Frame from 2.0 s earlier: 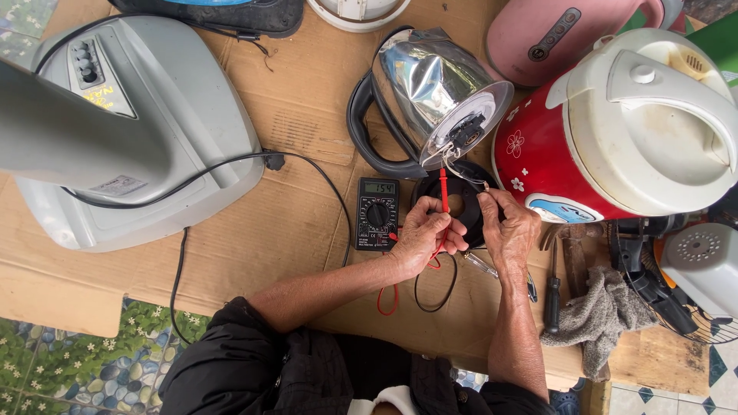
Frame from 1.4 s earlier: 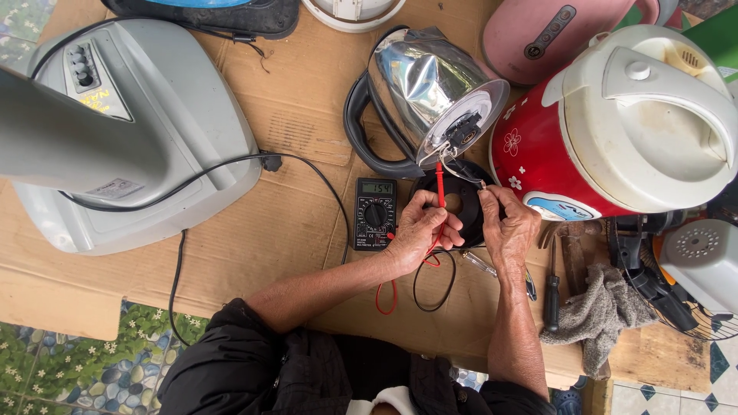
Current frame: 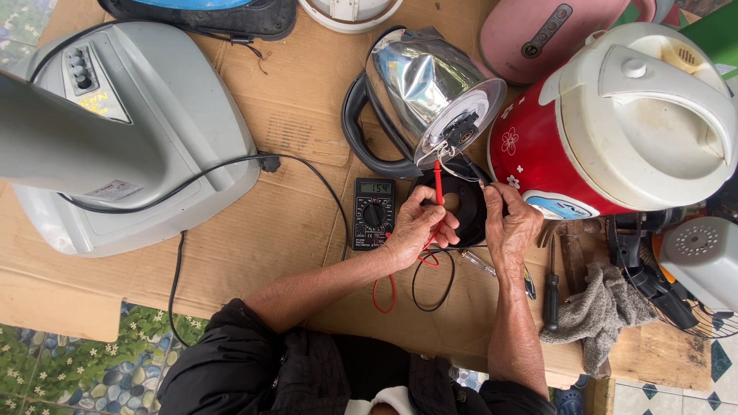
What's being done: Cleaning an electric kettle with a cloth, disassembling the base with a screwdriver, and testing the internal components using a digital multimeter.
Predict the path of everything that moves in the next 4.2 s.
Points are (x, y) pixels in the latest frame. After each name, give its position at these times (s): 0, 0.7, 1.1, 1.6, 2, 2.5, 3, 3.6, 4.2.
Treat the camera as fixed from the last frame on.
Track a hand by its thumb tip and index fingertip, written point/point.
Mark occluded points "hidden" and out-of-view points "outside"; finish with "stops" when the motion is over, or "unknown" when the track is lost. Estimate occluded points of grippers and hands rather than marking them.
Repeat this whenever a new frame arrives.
black multimeter probe: (480, 176) (476, 178) (489, 169) (496, 150) (496, 159) (483, 158) stops
right hand: (491, 187)/(485, 189) (484, 185)/(480, 185) (498, 178)/(494, 177) (516, 151)/(512, 154) (513, 158)/(509, 159) (490, 159)/(488, 161) (492, 161)/(490, 161) (498, 157)/(494, 156) (500, 157)/(496, 158)

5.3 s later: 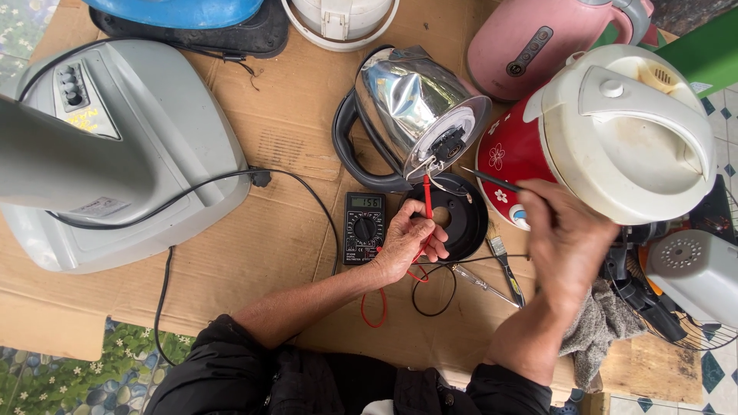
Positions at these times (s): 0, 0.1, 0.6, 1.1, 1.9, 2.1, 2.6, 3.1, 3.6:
black multimeter probe: (503, 183) (522, 201) (510, 207) (509, 203) (468, 172) (467, 171) stops
right hand: (525, 188)/(519, 184) (549, 207)/(550, 198) (535, 207)/(534, 204) (530, 204)/(529, 202) (487, 176)/(483, 172) (485, 175)/(482, 171) stops

